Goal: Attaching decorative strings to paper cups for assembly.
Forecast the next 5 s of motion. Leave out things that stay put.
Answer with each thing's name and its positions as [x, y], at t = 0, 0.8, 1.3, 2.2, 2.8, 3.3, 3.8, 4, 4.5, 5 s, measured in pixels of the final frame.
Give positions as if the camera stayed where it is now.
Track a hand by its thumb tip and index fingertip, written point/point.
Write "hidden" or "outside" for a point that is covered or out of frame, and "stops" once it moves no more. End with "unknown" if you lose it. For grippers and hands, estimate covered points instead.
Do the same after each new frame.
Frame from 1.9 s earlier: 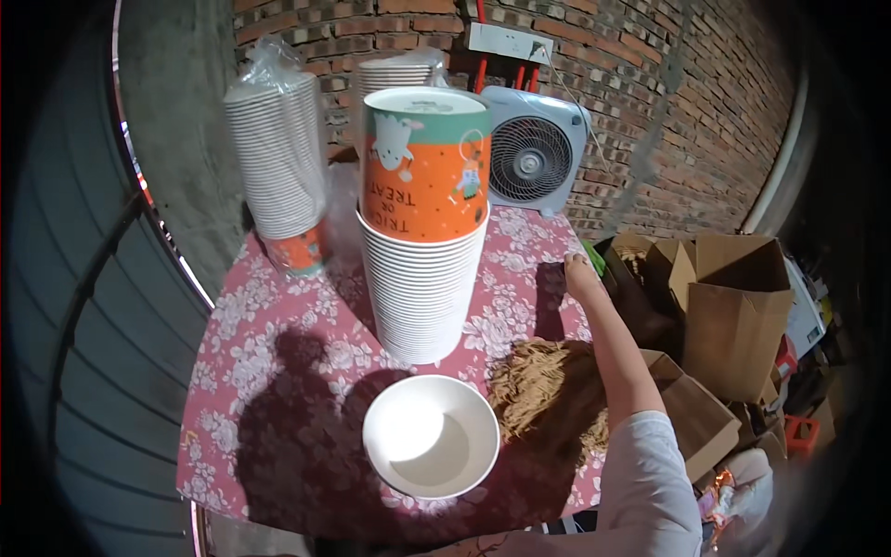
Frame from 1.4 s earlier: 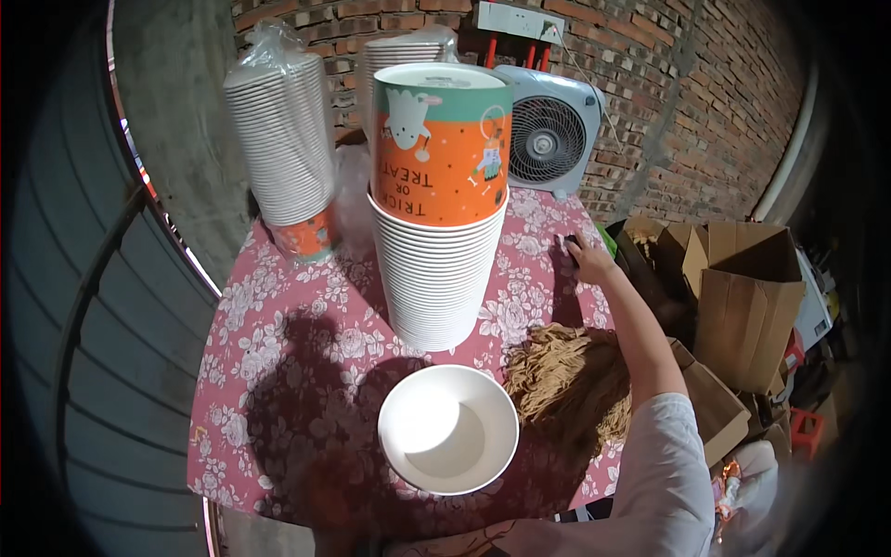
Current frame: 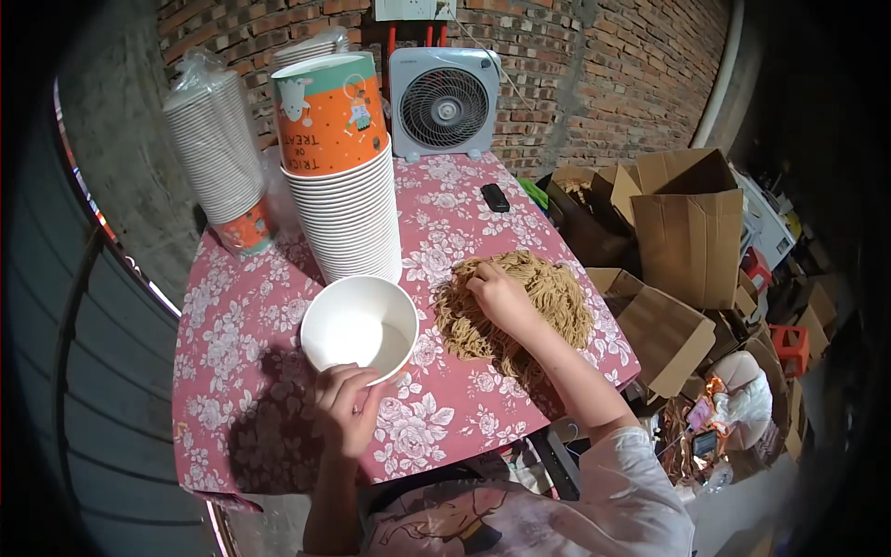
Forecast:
orange Halloween paper cup: [359, 331] [359, 331] [359, 331] [359, 331] [359, 331] [369, 314] [394, 317] [393, 317] [392, 326] [376, 341]
single tan string: hidden [521, 222] hidden hidden [393, 304] [424, 365] [433, 356] [433, 355] [442, 347] [436, 356]
left hand: [380, 387]/[371, 375] [358, 394]/[353, 381] [353, 388]/[348, 372] [400, 383]/[406, 364] [398, 330]/[388, 296] [407, 362]/[415, 336] [416, 366]/[436, 325] [418, 360]/[435, 327] [428, 358]/[443, 345] [425, 358]/[425, 352]
right hand: [480, 293]/[470, 283] [503, 173]/[512, 177] unknown

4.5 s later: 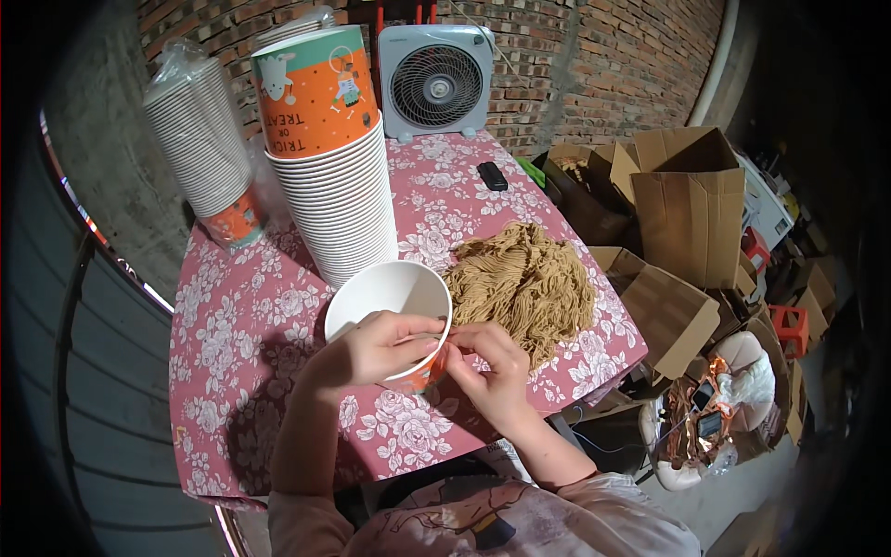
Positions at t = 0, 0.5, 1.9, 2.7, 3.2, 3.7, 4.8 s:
orange Halloween paper cup: [390, 315] [374, 332] [386, 379] [420, 363] [411, 382] [408, 361] [402, 361]
single tan string: [444, 336] [438, 344] [407, 304] [387, 276] [384, 277] [395, 277] [364, 293]
left hand: [430, 348]/[445, 333] [427, 347]/[427, 341] [415, 336]/[409, 307] [382, 271]/[394, 279] [380, 277]/[391, 294] [394, 287]/[386, 281] [350, 285]/[361, 290]
right hand: [450, 348]/[454, 339] [445, 355]/[446, 345] [429, 313]/[421, 306] [426, 284]/[426, 277] [394, 270]/[383, 261] [399, 261]/[401, 262] [372, 284]/[374, 282]

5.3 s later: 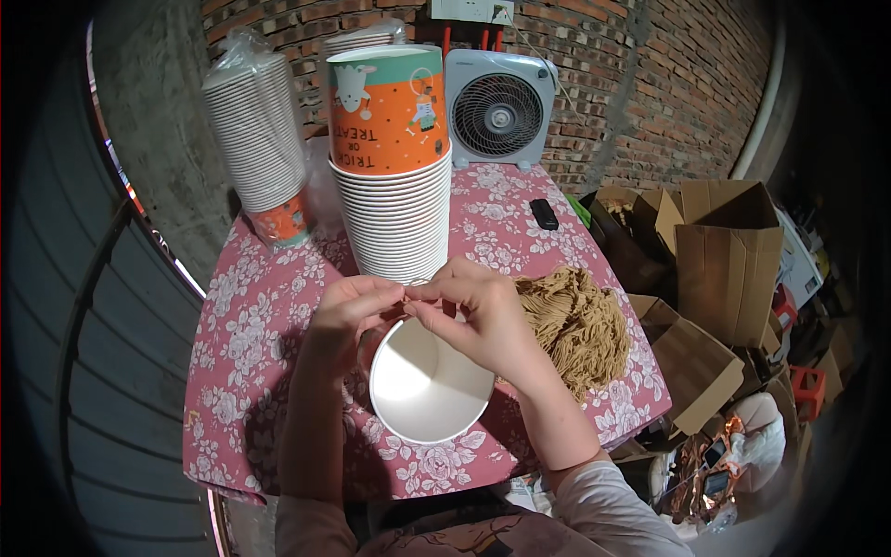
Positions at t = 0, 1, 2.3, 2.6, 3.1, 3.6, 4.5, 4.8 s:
left hand: [394, 288]/[409, 292] [392, 288]/[406, 295] [401, 300]/[395, 272] [404, 300]/[390, 268] [407, 308]/[392, 272] stops
right hand: [417, 308]/[418, 296] [413, 300]/[416, 285] [410, 294]/[414, 283] [425, 276]/[409, 258] [434, 299]/[426, 290] [415, 321]/[406, 290] [419, 316]/[414, 297] [429, 308]/[421, 294]

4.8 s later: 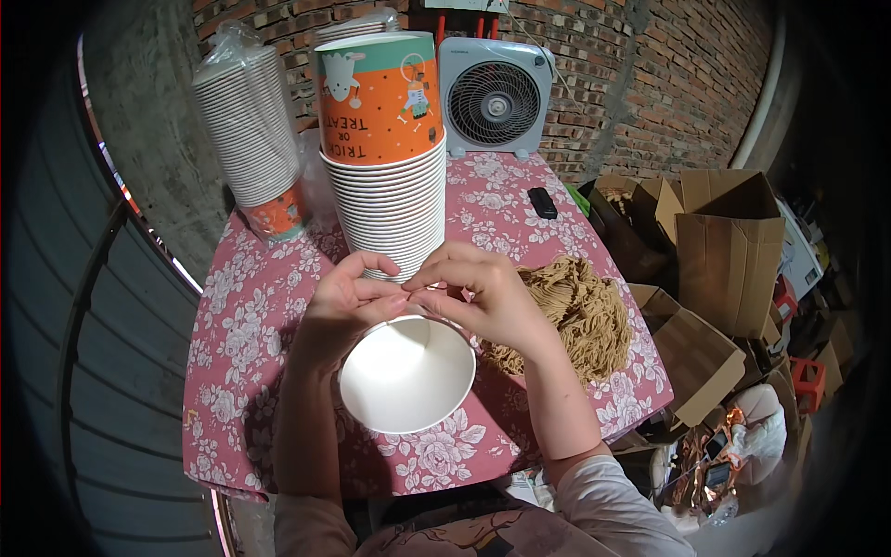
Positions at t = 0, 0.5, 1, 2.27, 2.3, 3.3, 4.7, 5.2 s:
orange Halloween paper cup: [406, 373] [404, 371] [401, 372] [400, 370] [401, 370] [401, 391] [447, 405] [446, 390]
single tan string: [411, 295] [412, 295] [415, 294] [418, 295] [418, 295] [403, 314] [455, 285] [461, 274]
left hand: [400, 298]/[390, 269] [399, 296]/[384, 267] [404, 301]/[398, 292] [402, 300]/[401, 293] [402, 299]/[400, 292] [394, 310]/[397, 311] [441, 322]/[439, 321] [445, 327]/[442, 319]
right hand: [423, 302]/[415, 287] [427, 299]/[420, 286] [437, 295]/[431, 285] [432, 300]/[431, 290] [432, 299]/[431, 290] [414, 322]/[420, 306] [474, 246]/[481, 241] [481, 236]/[489, 236]

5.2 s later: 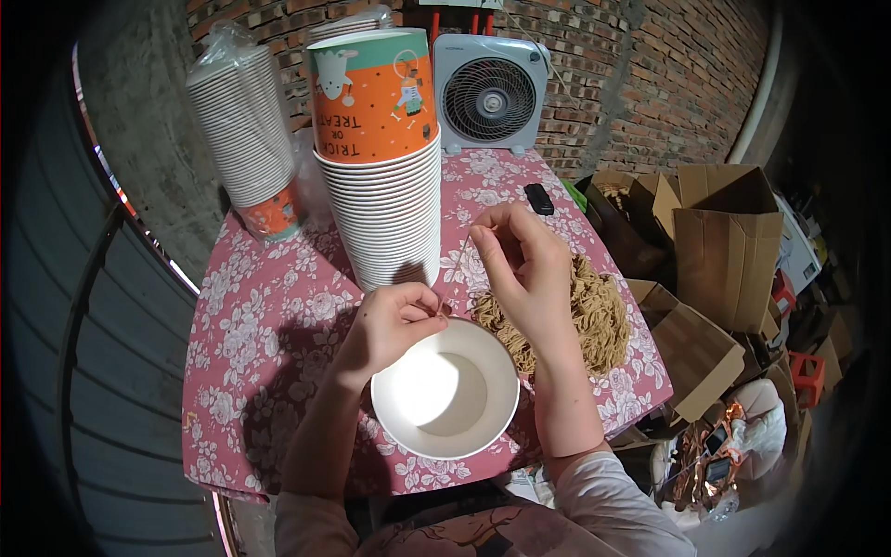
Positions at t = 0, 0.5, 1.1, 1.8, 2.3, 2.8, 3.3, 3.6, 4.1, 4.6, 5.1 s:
orange Halloween paper cup: [444, 389] [445, 378] [425, 344] [435, 340] [435, 340] [435, 340] [451, 324] [455, 302] [434, 298] [441, 299] [445, 329]
single tan string: [458, 272] [451, 277] [443, 266] [462, 259] [406, 288] [429, 284] [456, 309] hidden hidden hidden [450, 290]
left hand: [443, 324]/[439, 316] [439, 318]/[431, 316] [398, 299]/[390, 296] [425, 324]/[440, 323] [402, 303]/[404, 300] [443, 338]/[434, 327] [414, 329]/[417, 293] [404, 320]/[392, 269] [400, 333]/[394, 271] [410, 335]/[395, 314] [409, 320]/[387, 248]
right hand: [477, 232]/[486, 232] [476, 245]/[484, 242] [513, 225]/[480, 225] [497, 222]/[473, 227] [425, 292]/[420, 281] [466, 305]/[466, 294] [480, 305]/[481, 292] [453, 316]/[438, 291] [456, 330]/[426, 300] [459, 318]/[434, 290] [473, 271]/[457, 265]

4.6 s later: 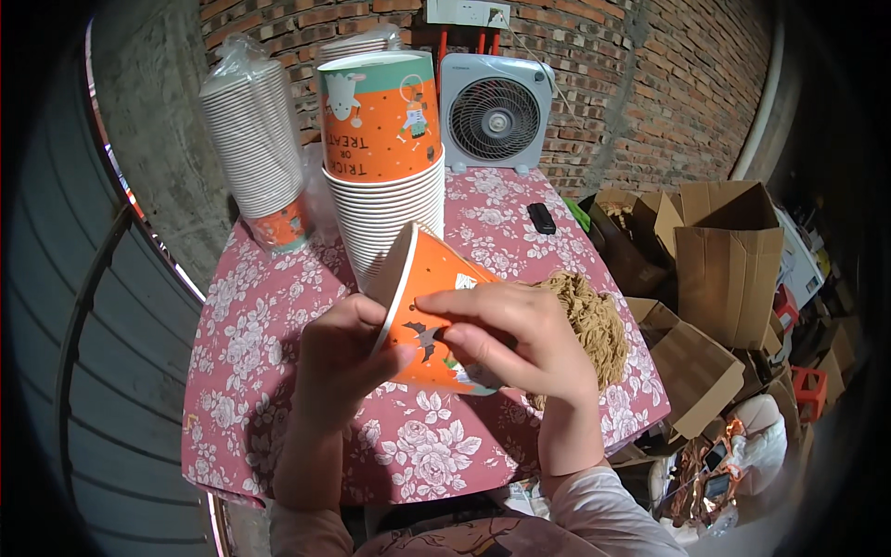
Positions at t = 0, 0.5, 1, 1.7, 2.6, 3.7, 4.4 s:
orange Halloween paper cup: [437, 315] [441, 342] [444, 337] [460, 398] [450, 376] [429, 332] [404, 332]
single tan string: hidden [448, 306] [430, 314] hidden [432, 326] [437, 322] [418, 326]
left hand: [409, 348]/[395, 328] [409, 334]/[390, 264] [402, 329]/[401, 284] [456, 369]/[455, 350] [421, 352]/[418, 335] [432, 365]/[415, 290] [396, 330]/[401, 314]
right hand: [456, 333]/[432, 306] [470, 288]/[455, 282] [446, 313]/[450, 283] [466, 304]/[445, 281] [456, 327]/[458, 313] [450, 326]/[459, 312] [437, 345]/[441, 328]

